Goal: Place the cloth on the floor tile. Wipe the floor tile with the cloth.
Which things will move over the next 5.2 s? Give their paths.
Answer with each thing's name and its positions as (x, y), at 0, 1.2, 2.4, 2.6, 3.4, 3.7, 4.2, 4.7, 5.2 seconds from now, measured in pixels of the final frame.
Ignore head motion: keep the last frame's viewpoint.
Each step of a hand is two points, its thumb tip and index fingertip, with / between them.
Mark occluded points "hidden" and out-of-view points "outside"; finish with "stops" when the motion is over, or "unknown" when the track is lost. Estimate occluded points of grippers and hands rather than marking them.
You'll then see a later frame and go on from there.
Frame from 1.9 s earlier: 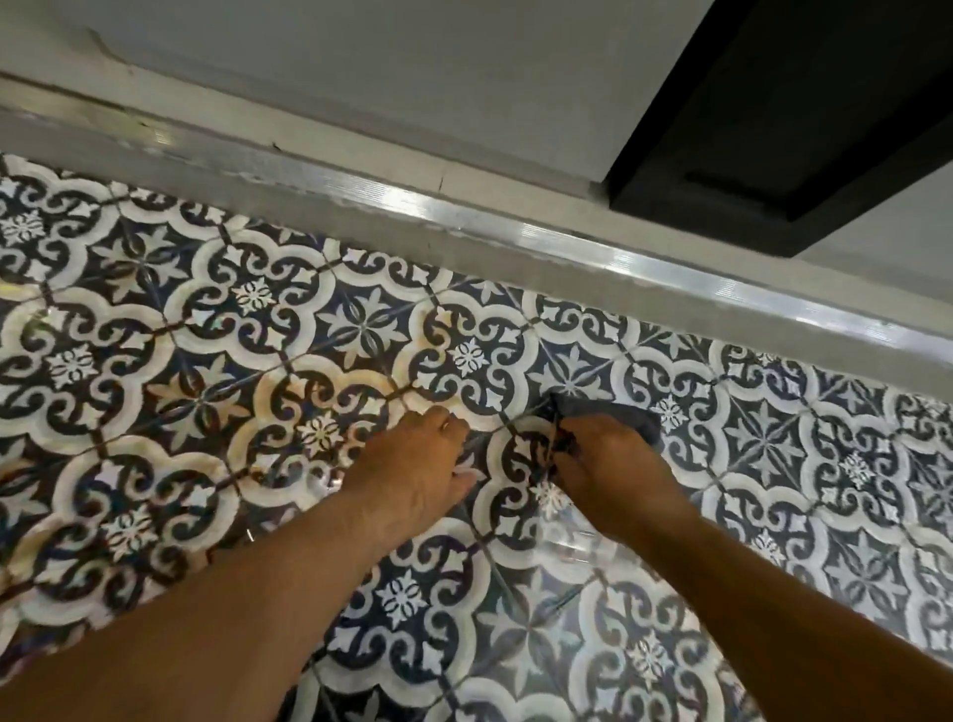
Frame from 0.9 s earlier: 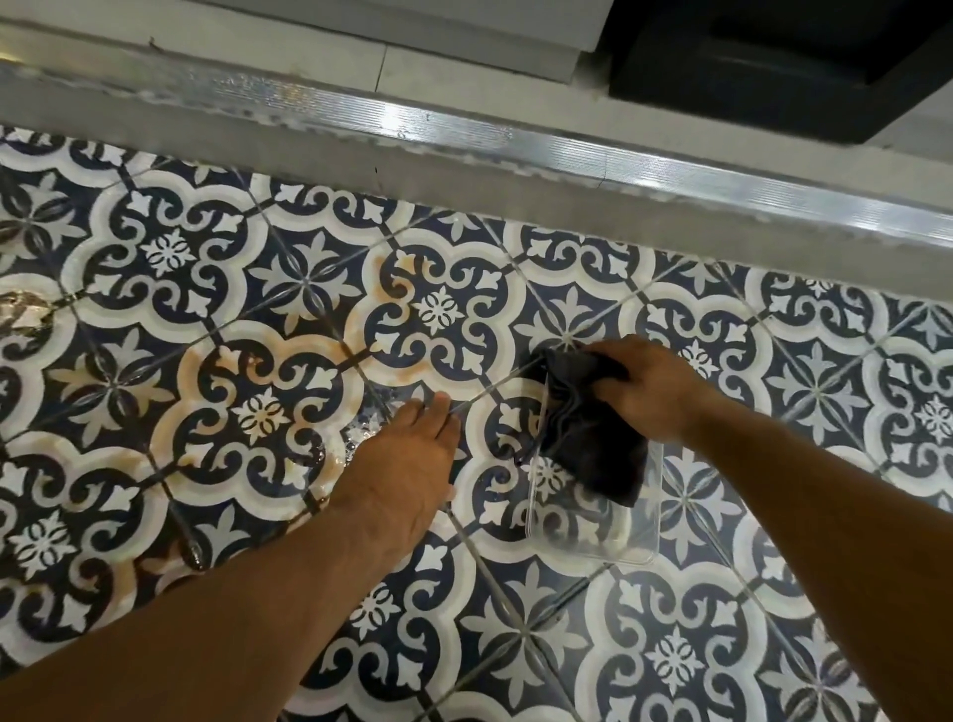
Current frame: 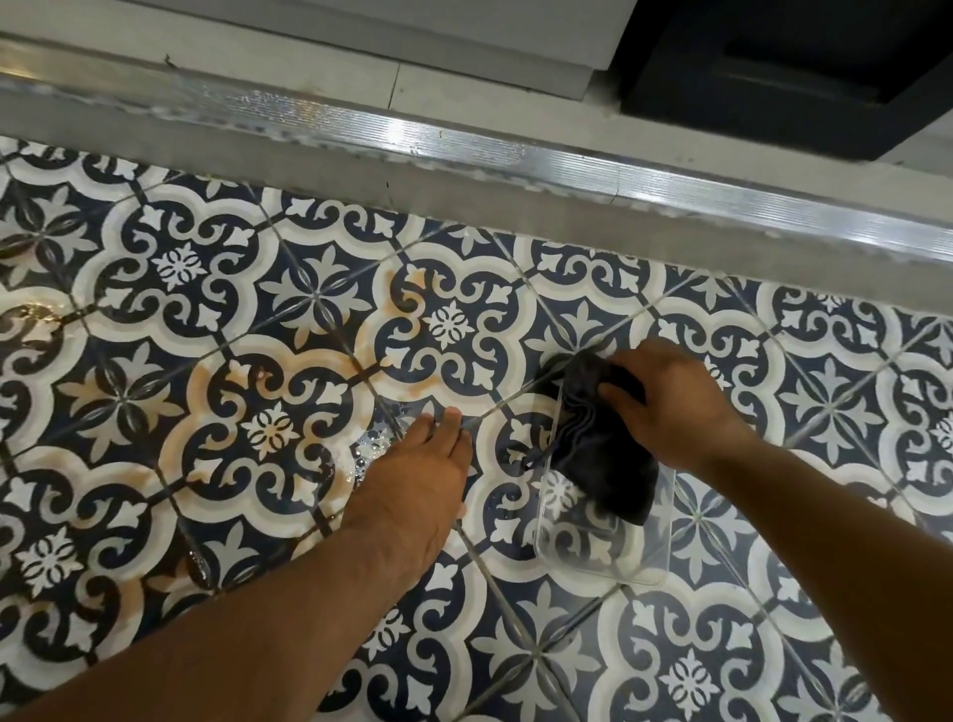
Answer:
dark grey cloth: (603, 436) (594, 466) (469, 431) (476, 392) (449, 439) (463, 400) (470, 419) (467, 413) (472, 355)
left hand: (466, 493)/(466, 413) (479, 511)/(471, 413) (358, 411)/(324, 285) (359, 410)/(325, 283) (336, 391)/(327, 281) stops
right hand: (605, 385)/(600, 371) (588, 394)/(548, 376) (431, 452)/(444, 395) (429, 397)/(464, 337) (419, 443)/(429, 394) (440, 415)/(430, 369) (424, 421)/(430, 380) (409, 417)/(428, 382) (438, 343)/(465, 296)

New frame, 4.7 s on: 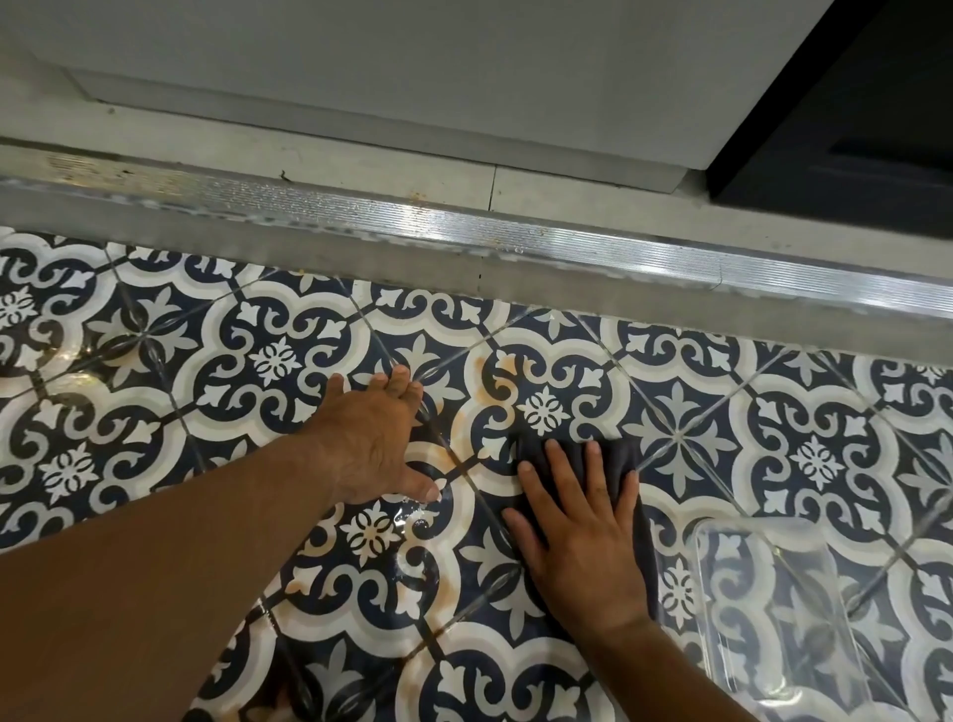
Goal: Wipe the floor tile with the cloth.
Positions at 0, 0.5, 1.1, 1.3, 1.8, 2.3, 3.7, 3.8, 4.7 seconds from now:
dark grey cloth: (584, 514) (588, 452) (582, 478) (583, 480) (576, 420) (513, 433) (507, 467) (494, 418) (487, 486)
left hand: (441, 486)/(421, 373) (439, 485)/(420, 372) (438, 480)/(420, 373) (439, 480)/(421, 372) (438, 482)/(419, 371) (430, 475)/(422, 370) (418, 459)/(423, 369) (424, 460)/(423, 369) (352, 519)/(328, 390)
right hand: (514, 515)/(523, 472) (545, 437)/(563, 383) (519, 491)/(538, 427) (545, 470)/(545, 425) (541, 393)/(547, 359) (466, 435)/(464, 388) (453, 453)/(467, 400) (444, 404)/(457, 355) (431, 476)/(452, 420)

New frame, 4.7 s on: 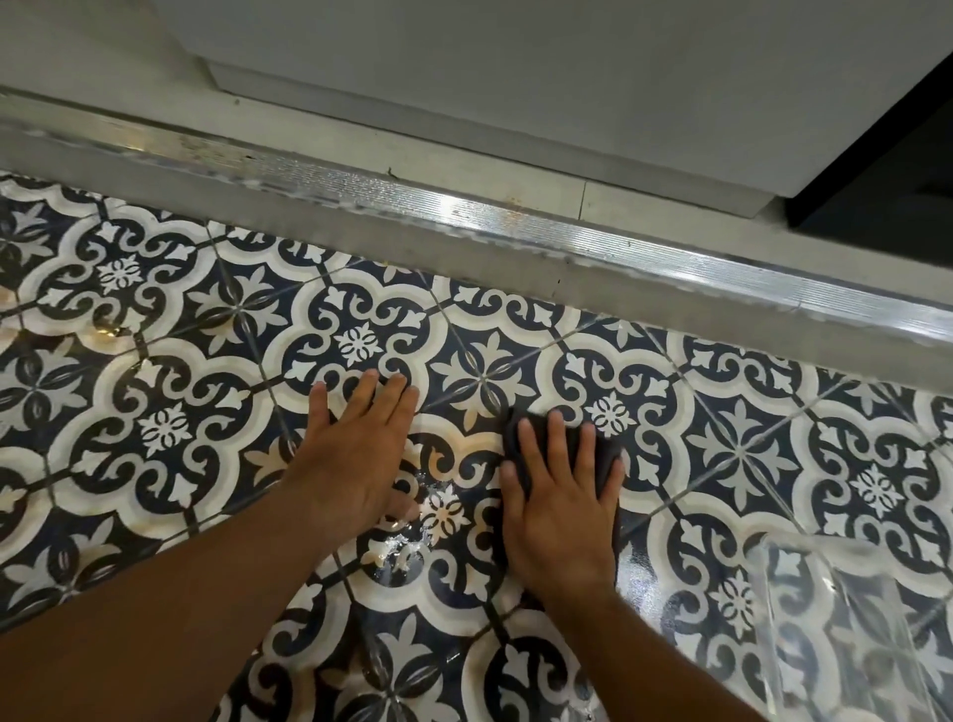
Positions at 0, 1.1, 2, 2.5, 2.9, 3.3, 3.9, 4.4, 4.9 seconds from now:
dark grey cloth: (561, 479) (525, 499) (508, 567) (517, 515) (452, 653) (480, 580) (429, 682) (446, 673) (446, 671)
left hand: (424, 500)/(412, 375) (421, 497)/(411, 378) (418, 497)/(411, 376) (402, 491)/(355, 376) (313, 541)/(287, 453) (286, 562)/(274, 510) (430, 703)/(424, 624) (507, 717)/(456, 616) (515, 697)/(481, 609)
right hand: (509, 465)/(527, 415) (473, 476)/(492, 430) (443, 570)/(459, 516) (465, 502)/(483, 444) (386, 665)/(405, 595) (427, 578)/(450, 510) (453, 667)/(425, 609) (526, 519)/(557, 469) (534, 517)/(555, 465)

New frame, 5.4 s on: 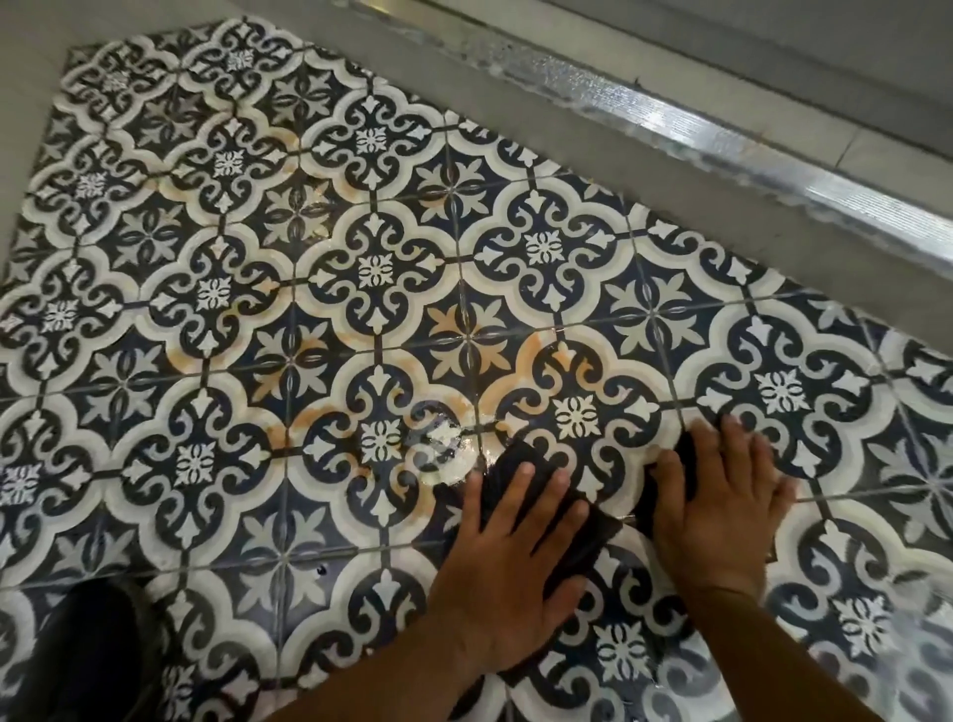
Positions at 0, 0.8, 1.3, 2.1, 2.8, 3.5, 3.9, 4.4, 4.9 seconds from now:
dark grey cloth: (533, 536) (381, 544) (382, 504) (340, 432) (336, 445) (338, 456) (383, 412) (384, 422) (402, 426)
left hand: (579, 573)/(574, 504) (418, 594)/(432, 521) (411, 560)/(427, 489) (380, 447)/(375, 388) (379, 444)/(367, 389) (369, 479)/(366, 420) (428, 414)/(406, 360) (436, 430)/(415, 373) (454, 427)/(428, 369)
right hand: (671, 453)/(701, 417) (663, 446)/(707, 425) (658, 442)/(690, 415) (657, 443)/(690, 416) (632, 448)/(676, 412) (534, 486)/(549, 438) (534, 484)/(547, 438) (531, 485)/(540, 438) (530, 484)/(540, 440)

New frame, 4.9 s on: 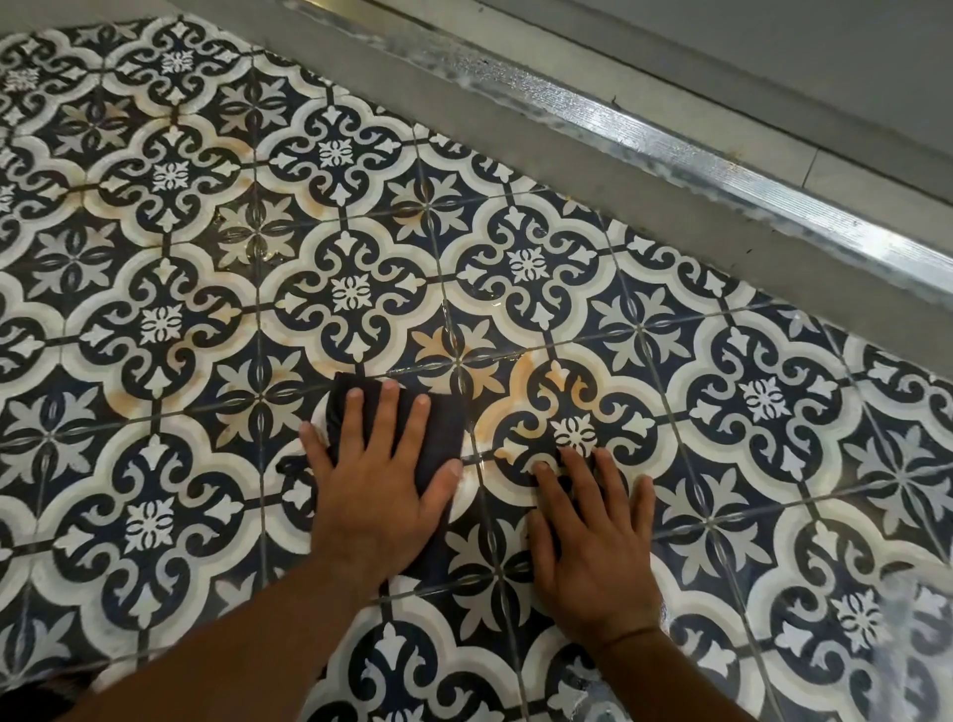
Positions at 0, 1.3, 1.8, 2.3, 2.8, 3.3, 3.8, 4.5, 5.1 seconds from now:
dark grey cloth: (393, 462) (458, 471) (451, 454) (492, 427) (509, 437) (563, 450) (597, 437) (560, 412) (532, 374)
left hand: (451, 458)/(416, 397) (509, 493)/(487, 427) (506, 467)/(483, 405) (542, 430)/(516, 371) (407, 442)/(394, 390) (326, 406)/(308, 365) (358, 412)/(315, 345) (368, 413)/(317, 323) (368, 413)/(318, 324)
right hand: (536, 513)/(539, 465) (577, 509)/(578, 461) (576, 508)/(577, 459) (582, 505)/(580, 462) (469, 430)/(504, 372) (498, 453)/(514, 397) (536, 437)/(547, 386) (486, 410)/(517, 356) (458, 368)/(487, 320)

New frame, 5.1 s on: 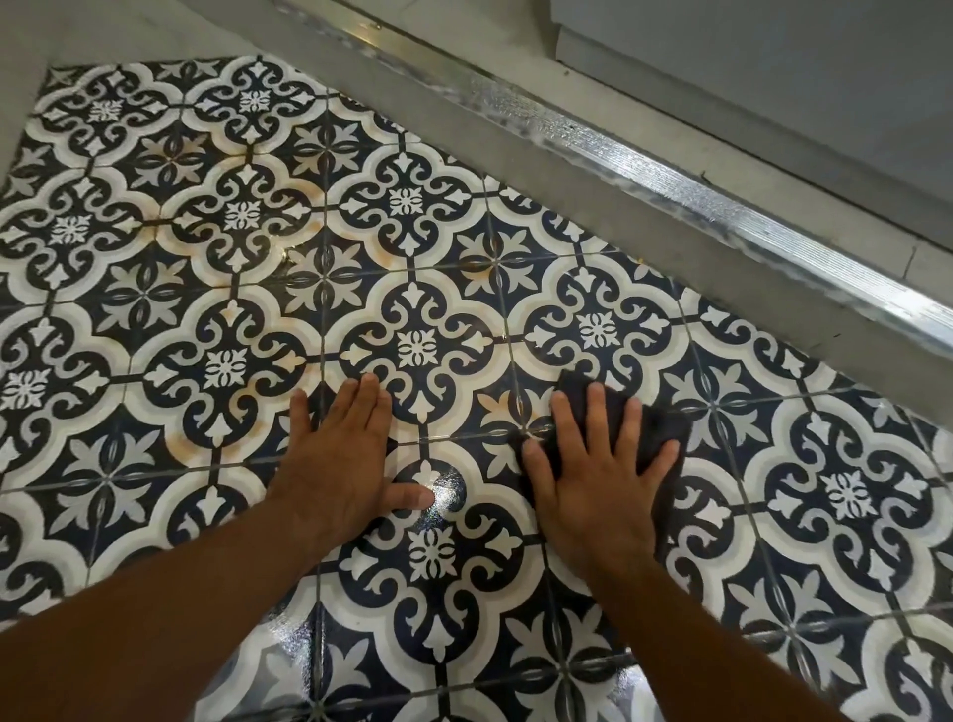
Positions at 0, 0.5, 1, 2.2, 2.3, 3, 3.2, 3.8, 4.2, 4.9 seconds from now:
dark grey cloth: (608, 454) (610, 437) (620, 406) (615, 320) (591, 327) (576, 366) (602, 326) (542, 343) (532, 402) (510, 442)
left hand: (438, 485)/(384, 380) (437, 482)/(385, 379) (435, 480)/(384, 378) (437, 484)/(389, 381) (437, 485)/(388, 382) (438, 478)/(382, 385) (435, 482)/(386, 380) (438, 481)/(387, 378) (437, 482)/(388, 377) (318, 500)/(298, 429)
right hand: (530, 442)/(559, 389) (537, 422)/(567, 372) (545, 388)/(576, 341) (549, 302)/(574, 269) (528, 314)/(546, 275) (516, 370)/(517, 325) (539, 316)/(554, 277) (482, 330)/(493, 292) (480, 419)/(473, 373) (433, 443)/(452, 388)

